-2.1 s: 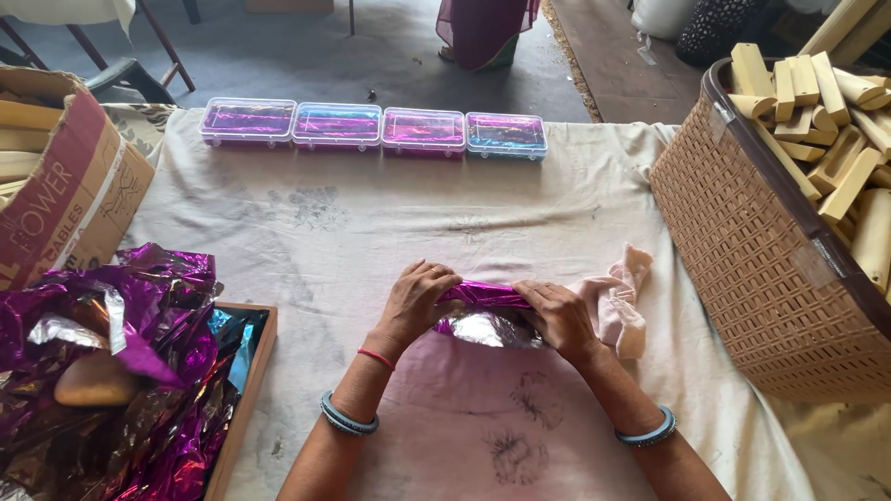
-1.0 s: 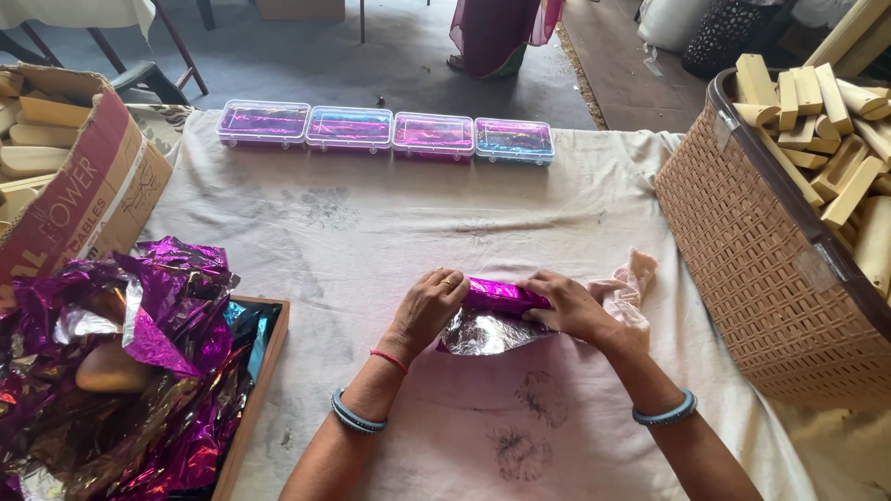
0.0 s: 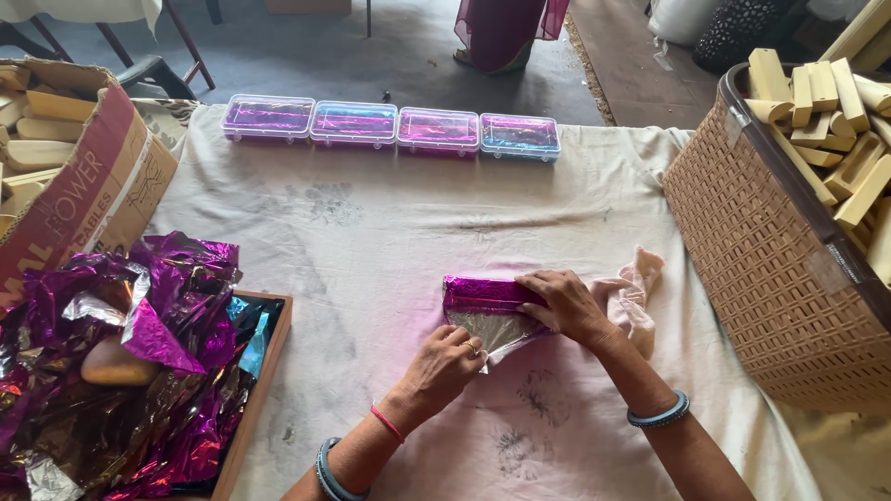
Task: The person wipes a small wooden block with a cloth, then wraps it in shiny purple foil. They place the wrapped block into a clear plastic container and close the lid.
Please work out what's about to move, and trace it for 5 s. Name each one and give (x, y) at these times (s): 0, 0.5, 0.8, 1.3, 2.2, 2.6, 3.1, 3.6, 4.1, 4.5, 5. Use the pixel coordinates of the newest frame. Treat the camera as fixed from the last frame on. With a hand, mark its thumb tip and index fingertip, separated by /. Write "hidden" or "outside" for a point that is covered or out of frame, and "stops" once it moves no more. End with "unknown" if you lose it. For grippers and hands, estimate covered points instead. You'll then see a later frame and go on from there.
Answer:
purple foil-wrapped block: (498, 295) (498, 290) (499, 290) (507, 293) (497, 299) (498, 303) (500, 301) (498, 294) (493, 304) (488, 313) (502, 287)
left hand: (473, 360)/(477, 360) (475, 360)/(464, 364) (481, 303)/(470, 293) (480, 294)/(484, 278) (460, 359)/(455, 332) (481, 308)/(470, 280) (475, 310)/(476, 288) (466, 301)/(462, 266) (459, 310)/(459, 285) (459, 304)/(450, 281) (438, 285)/(428, 262)
right hand: (522, 308)/(517, 275) (517, 300)/(519, 272) (521, 301)/(516, 274) (522, 309)/(520, 281) (523, 306)/(522, 280) (529, 306)/(519, 284) (522, 315)/(523, 286) (519, 308)/(525, 277) (512, 320)/(521, 292) (520, 324)/(521, 297) (536, 297)/(530, 272)

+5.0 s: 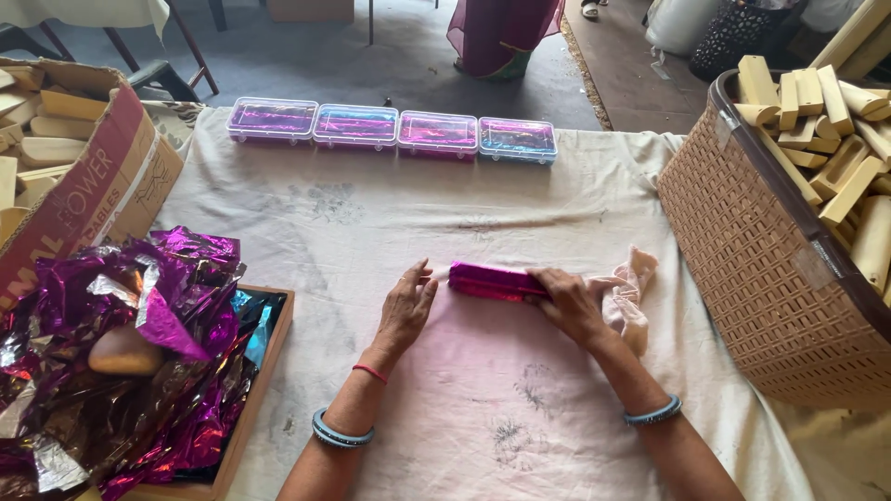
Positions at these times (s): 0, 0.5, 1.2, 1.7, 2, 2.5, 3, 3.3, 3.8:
purple foil-wrapped block: (500, 283) (546, 238) (558, 231) (563, 241) stops
pale pink cloth: (626, 299) (626, 299) (626, 299) (589, 312) (519, 337) (421, 337) (370, 361) (569, 489) (555, 329)
left hand: (437, 282)/(427, 260) (482, 351)/(481, 312) (535, 459)/(552, 411) (534, 456)/(551, 410) unknown
right hand: (534, 295)/(527, 271) (572, 256)/(573, 230) (580, 260)/(594, 220) (593, 330)/(601, 303) (539, 319)/(521, 310) (439, 329)/(424, 320) (417, 351)/(397, 353) (615, 484)/(607, 493) (603, 305)/(587, 298)

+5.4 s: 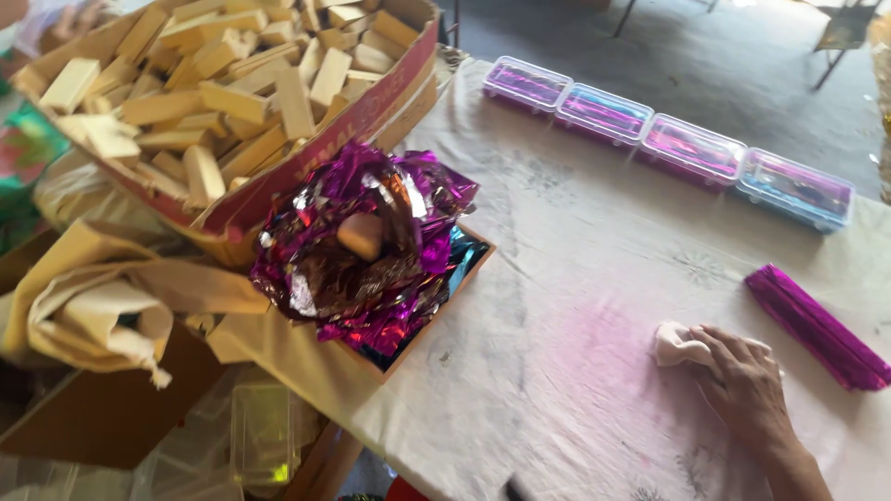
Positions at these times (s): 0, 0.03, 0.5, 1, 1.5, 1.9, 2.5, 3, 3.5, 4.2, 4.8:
pale pink cloth: (693, 347) (692, 346) (691, 348) (684, 345) (722, 331) (786, 336) (645, 285) (661, 319) (643, 297) (659, 303) (711, 336)
clear hinged plastic container: hidden hidden hidden hidden (631, 333) (645, 327) (640, 344) (634, 334) (647, 330) (651, 344) (644, 346)
right hand: (690, 369)/(692, 330) (689, 369)/(691, 331) (689, 373)/(692, 334) (676, 376)/(670, 327) (735, 351)/(720, 316) (828, 334)/(809, 318) (605, 280)/(622, 253) (650, 341)/(665, 305) (590, 311)/(599, 275) (610, 277)/(624, 264) (729, 357)/(728, 348)

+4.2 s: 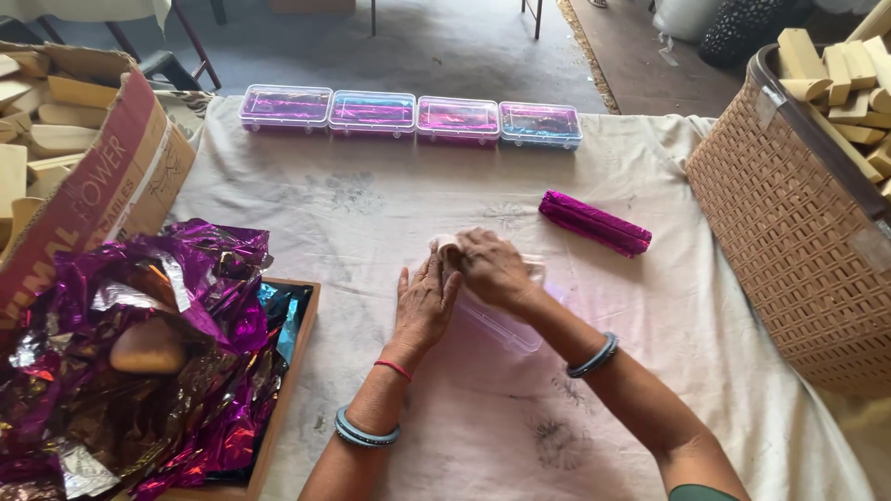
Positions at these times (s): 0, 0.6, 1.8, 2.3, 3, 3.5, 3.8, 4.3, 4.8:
pale pink cloth: (494, 264) (542, 272) (509, 280) (630, 304) (664, 330) (664, 330) (664, 330) (657, 337) (634, 315)
clear hinged plastic container: (504, 301) (500, 305) (508, 290) (542, 299) (501, 301) (511, 305) (484, 314) (474, 326) (482, 316)
left hand: (457, 275)/(435, 242) (457, 269)/(446, 273) (470, 323)/(451, 262) (477, 320)/(462, 258) (474, 335)/(455, 247) (480, 343)/(460, 242) (431, 263)/(433, 233) (421, 251)/(439, 259) (415, 249)/(437, 243)
right hand: (450, 259)/(457, 242) (561, 283)/(558, 275) (454, 312)/(456, 270) (637, 303)/(646, 283) (519, 358)/(525, 285) (573, 276)/(561, 271) (541, 243)/(530, 247) (649, 370)/(629, 302) (620, 330)/(624, 309)

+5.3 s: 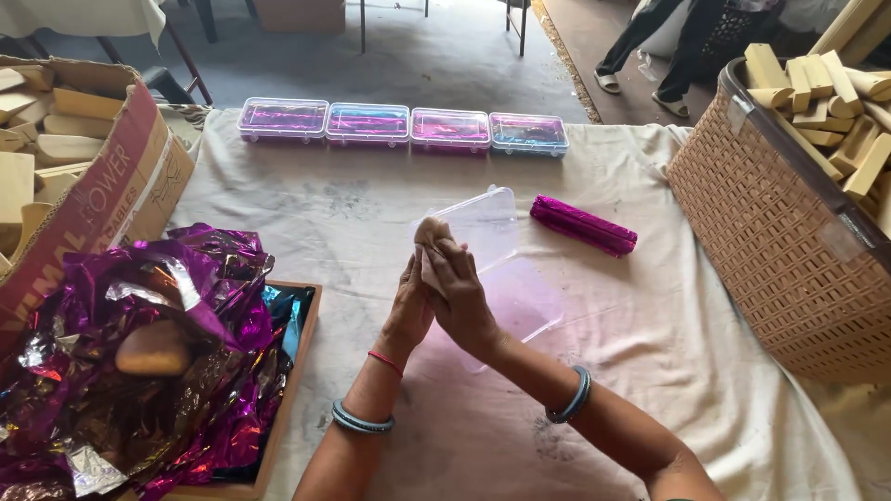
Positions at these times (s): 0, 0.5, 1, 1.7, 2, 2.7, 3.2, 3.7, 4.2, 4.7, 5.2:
pale pink cloth: (433, 244) (450, 224) (483, 246) (458, 253) (502, 231) (489, 249) (483, 259) (477, 268) (470, 279) (446, 294) hidden
clear hinged plastic container: (501, 296) (491, 284) (490, 286) (510, 296) (480, 274) (466, 257) (489, 258) (493, 253) (475, 251) (471, 250) (500, 267)
left hand: (416, 254)/(434, 236) (425, 236)/(443, 218) (430, 236)/(445, 215) (429, 242)/(466, 229) (437, 228)/(443, 205) (440, 238)/(458, 243) (470, 251)/(472, 243) (477, 257)/(476, 238) (437, 243)/(448, 238) (441, 244)/(448, 241) (476, 268)/(483, 256)
right hand: (433, 268)/(434, 246) (456, 250)/(448, 221) (469, 258)/(476, 257) (459, 271)/(453, 244) (486, 246)/(486, 235) (469, 259)/(482, 230) (486, 256)/(487, 240) (484, 270)/(484, 267) (467, 266)/(454, 264) (445, 301)/(428, 278) (494, 279)/(492, 265)

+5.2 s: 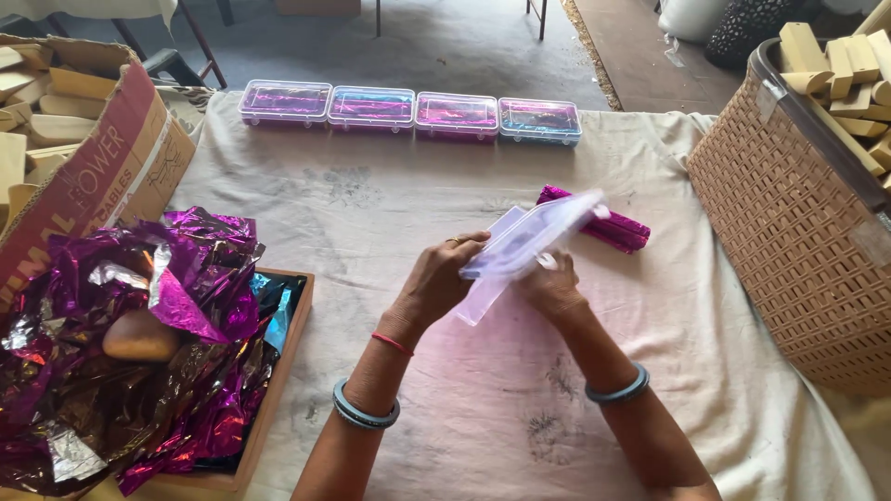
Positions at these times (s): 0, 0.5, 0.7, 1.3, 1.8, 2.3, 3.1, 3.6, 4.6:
pale pink cloth: hidden hidden hidden (513, 259) (498, 275) (561, 250) (572, 238) (495, 273) (585, 230)
clear hinged plastic container: (504, 256) (511, 244) (499, 245) (468, 237) (465, 231) (492, 264) (499, 262) (461, 239) (506, 252)
left hand: (479, 257)/(486, 244) (486, 260)/(489, 243) (471, 244)/(469, 240) (416, 241)/(437, 241) (414, 241)/(437, 243) (448, 249)/(477, 263) (452, 248)/(473, 253) (431, 257)/(442, 249) (491, 280)/(507, 267)
right hand: (499, 268)/(497, 253) (487, 307)/(490, 309) (472, 313)/(470, 319) (513, 271)/(514, 252) (493, 293)/(497, 268) (586, 236)/(560, 222) (584, 240)/(571, 231) (510, 283)/(492, 258) (547, 254)/(554, 219)

